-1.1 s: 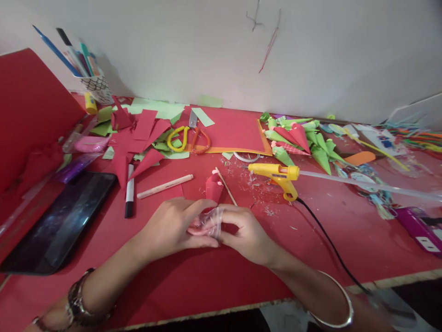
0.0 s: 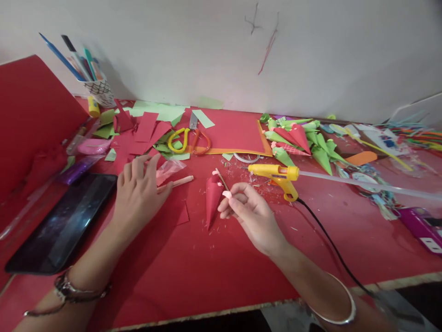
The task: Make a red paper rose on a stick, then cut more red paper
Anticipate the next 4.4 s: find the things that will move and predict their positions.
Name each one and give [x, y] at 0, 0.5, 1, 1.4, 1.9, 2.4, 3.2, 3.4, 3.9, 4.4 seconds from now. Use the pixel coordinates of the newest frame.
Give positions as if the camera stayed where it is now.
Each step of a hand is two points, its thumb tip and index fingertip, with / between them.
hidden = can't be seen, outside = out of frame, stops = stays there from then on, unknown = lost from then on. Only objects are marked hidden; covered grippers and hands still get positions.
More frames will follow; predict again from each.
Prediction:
red paper cone flower: [213, 197] [213, 197] [215, 190] [208, 183] [197, 182] [203, 188] stops
tiny pink clay ball: [227, 195] [223, 212] [220, 217] [225, 210] [225, 205] [231, 199] [230, 206] [233, 196] [232, 198] [231, 200]
left hand: [170, 180]/[160, 158] [202, 195]/[199, 178] [215, 197]/[210, 186] [212, 190]/[209, 176] [207, 189]/[203, 198] [210, 192]/[219, 193] [208, 195]/[217, 200] [209, 196]/[215, 204] [209, 195]/[218, 201] [209, 194]/[217, 205]
right hand: [230, 198]/[229, 195] [223, 208]/[224, 211] [222, 214]/[224, 223] [221, 209]/[217, 204] [222, 209]/[217, 207] [228, 200]/[231, 200] [227, 208]/[225, 210] [232, 198]/[223, 195] [237, 197]/[237, 214] [230, 203]/[222, 202]

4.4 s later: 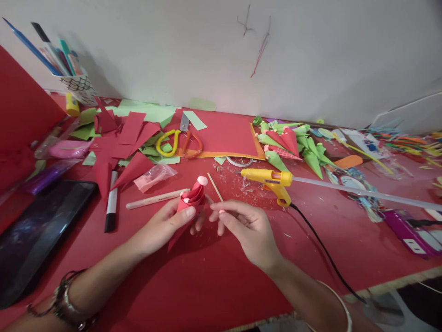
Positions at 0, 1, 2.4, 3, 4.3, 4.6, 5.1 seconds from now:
red paper cone flower: [191, 203] [199, 207] [202, 212] [201, 212] [186, 231] [188, 245] [196, 238]
left hand: [198, 206]/[208, 215] [212, 216]/[207, 226] [217, 223]/[210, 230] [218, 221]/[207, 233] [205, 222]/[196, 222] [201, 227]/[198, 227] [215, 235]/[207, 224]
right hand: [221, 214]/[212, 213] [219, 217]/[216, 210] [218, 216]/[215, 214] [219, 215]/[215, 215] [228, 215]/[220, 210] [212, 244]/[212, 213] [201, 274]/[211, 208]

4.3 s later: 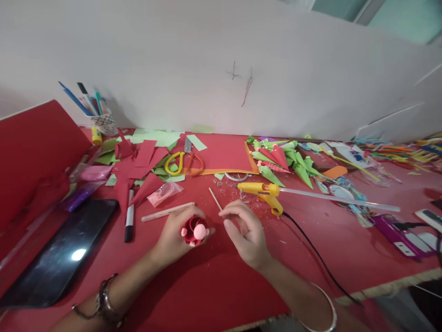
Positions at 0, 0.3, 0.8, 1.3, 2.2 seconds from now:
red paper cone flower: [195, 231] [197, 239] [202, 232] [200, 225] [242, 237]
left hand: [209, 229]/[202, 229] [206, 232]/[204, 232] [218, 239]/[211, 230] [220, 235]/[210, 222] [226, 254]/[226, 217]
right hand: [227, 220]/[220, 217] [215, 244]/[214, 219] [207, 265]/[213, 213] [213, 250]/[214, 204] [258, 251]/[252, 250]

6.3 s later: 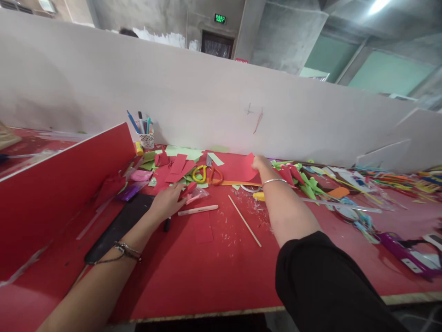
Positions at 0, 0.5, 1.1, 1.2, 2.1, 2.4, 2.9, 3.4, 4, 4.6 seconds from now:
large red paper sheet: [233, 168] [234, 165] [231, 157] [232, 152] [229, 158] [229, 159] [227, 154] [236, 153] [239, 143] [306, 85]
right hand: [251, 167]/[254, 165] [243, 157]/[245, 157] [230, 163]/[228, 167] [230, 161]/[229, 168] [227, 154]/[229, 157] [228, 151]/[232, 155] [230, 153]/[231, 153] [247, 146]/[250, 145] [262, 125]/[263, 127] [383, 99]/[364, 123]

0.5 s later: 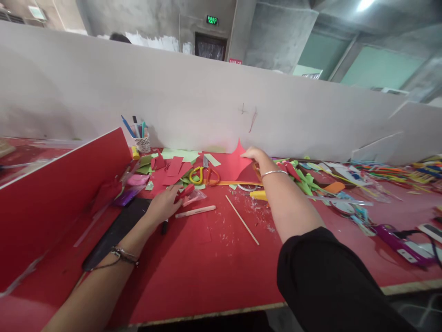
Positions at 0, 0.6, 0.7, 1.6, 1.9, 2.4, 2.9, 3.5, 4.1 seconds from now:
large red paper sheet: [230, 165] [227, 157] [227, 153] [224, 159] [224, 160] [223, 155] [231, 153] [233, 143] [290, 85]
right hand: [239, 157]/[240, 157] [225, 164]/[224, 168] [225, 162]/[225, 168] [222, 155]/[224, 158] [223, 152]/[227, 155] [225, 154]/[226, 154] [242, 147]/[244, 145] [255, 125]/[256, 127] [363, 96]/[347, 119]

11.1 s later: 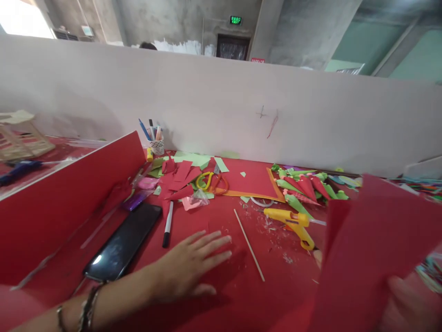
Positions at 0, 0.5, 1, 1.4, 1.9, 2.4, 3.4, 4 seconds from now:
large red paper sheet: [376, 254] [350, 266] [322, 280] [290, 277] [270, 270] [246, 282] [245, 286] [244, 290]
small red paper rectangle: hidden [191, 247] [193, 239] [186, 180] [181, 174] stops
left hand: [212, 287]/[231, 251] [195, 265]/[200, 225] [193, 248]/[198, 225] [185, 187]/[181, 188] [190, 174]/[189, 169] [101, 260]/[107, 220] [109, 250]/[107, 221] [103, 249]/[110, 226]

